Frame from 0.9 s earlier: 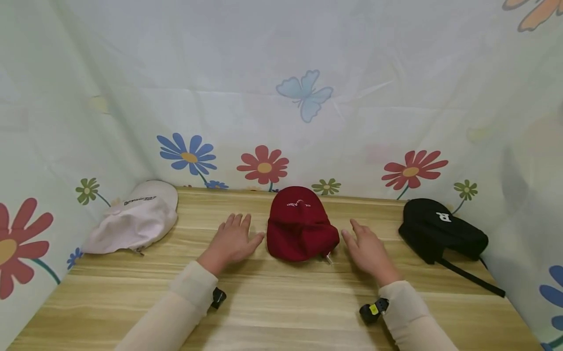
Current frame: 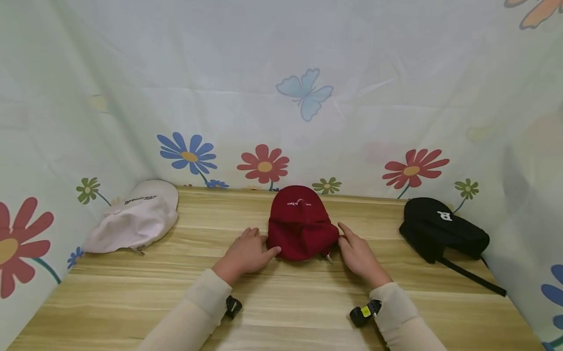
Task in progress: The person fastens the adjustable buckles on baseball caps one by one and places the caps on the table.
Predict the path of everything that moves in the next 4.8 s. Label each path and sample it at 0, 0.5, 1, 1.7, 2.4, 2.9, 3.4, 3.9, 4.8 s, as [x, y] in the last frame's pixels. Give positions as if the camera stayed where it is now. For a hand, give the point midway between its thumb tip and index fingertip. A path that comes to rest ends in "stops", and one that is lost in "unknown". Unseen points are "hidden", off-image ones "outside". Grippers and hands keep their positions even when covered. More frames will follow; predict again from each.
dark red baseball cap: [302, 223] [304, 224] [305, 210] [302, 201] [307, 202] [304, 196] [303, 192] [302, 188] [292, 182]
left hand: [268, 242] [273, 231] [271, 215] [273, 211] [279, 212] [275, 212] [268, 204] [271, 205] [264, 195]
right hand: [332, 226] [335, 229] [329, 222] [314, 228] [314, 225] [313, 224] [313, 221] [310, 216] [305, 205]

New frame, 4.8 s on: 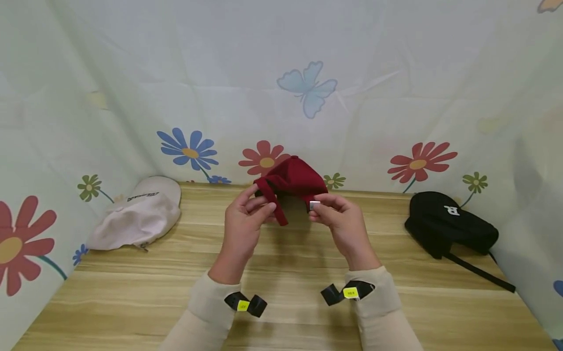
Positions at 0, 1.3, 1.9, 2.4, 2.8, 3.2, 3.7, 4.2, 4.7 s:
dark red baseball cap: [295, 179] [283, 181] stops
right hand: [308, 202] [297, 205] stops

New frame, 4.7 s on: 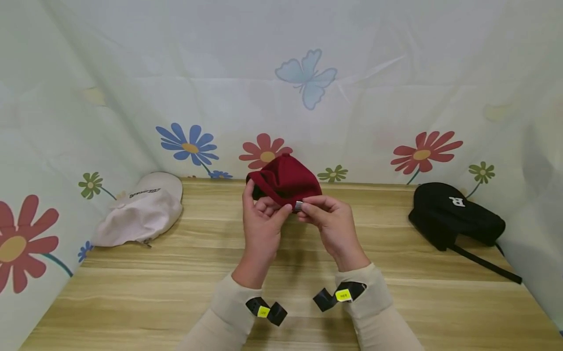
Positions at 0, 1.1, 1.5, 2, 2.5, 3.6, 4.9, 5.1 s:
left hand: [268, 189] [272, 192] [270, 191] [271, 192] [281, 196] [265, 191] [268, 190] [274, 193]

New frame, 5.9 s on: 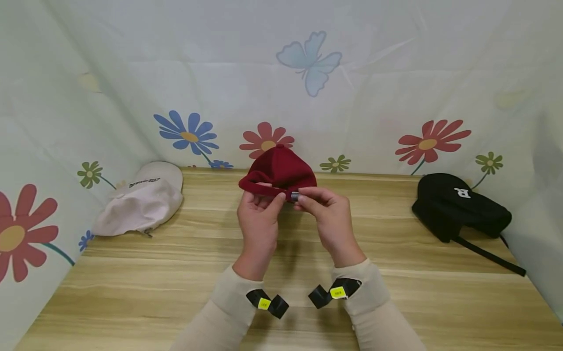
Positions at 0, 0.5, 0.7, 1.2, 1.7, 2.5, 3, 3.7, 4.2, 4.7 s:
left hand: [274, 187] [278, 190] [278, 191] [279, 191] [276, 190] [279, 192] [279, 193] [284, 196] [277, 192] [273, 190]

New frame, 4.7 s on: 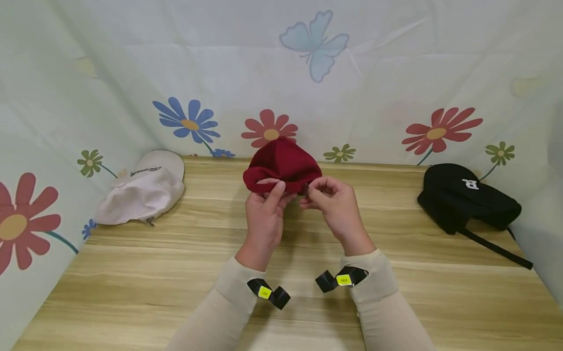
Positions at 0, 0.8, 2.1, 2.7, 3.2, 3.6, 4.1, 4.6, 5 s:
left hand: [276, 182] [276, 181] [274, 180] [260, 173] [266, 173] [268, 173] [267, 173] [267, 173] [262, 171]

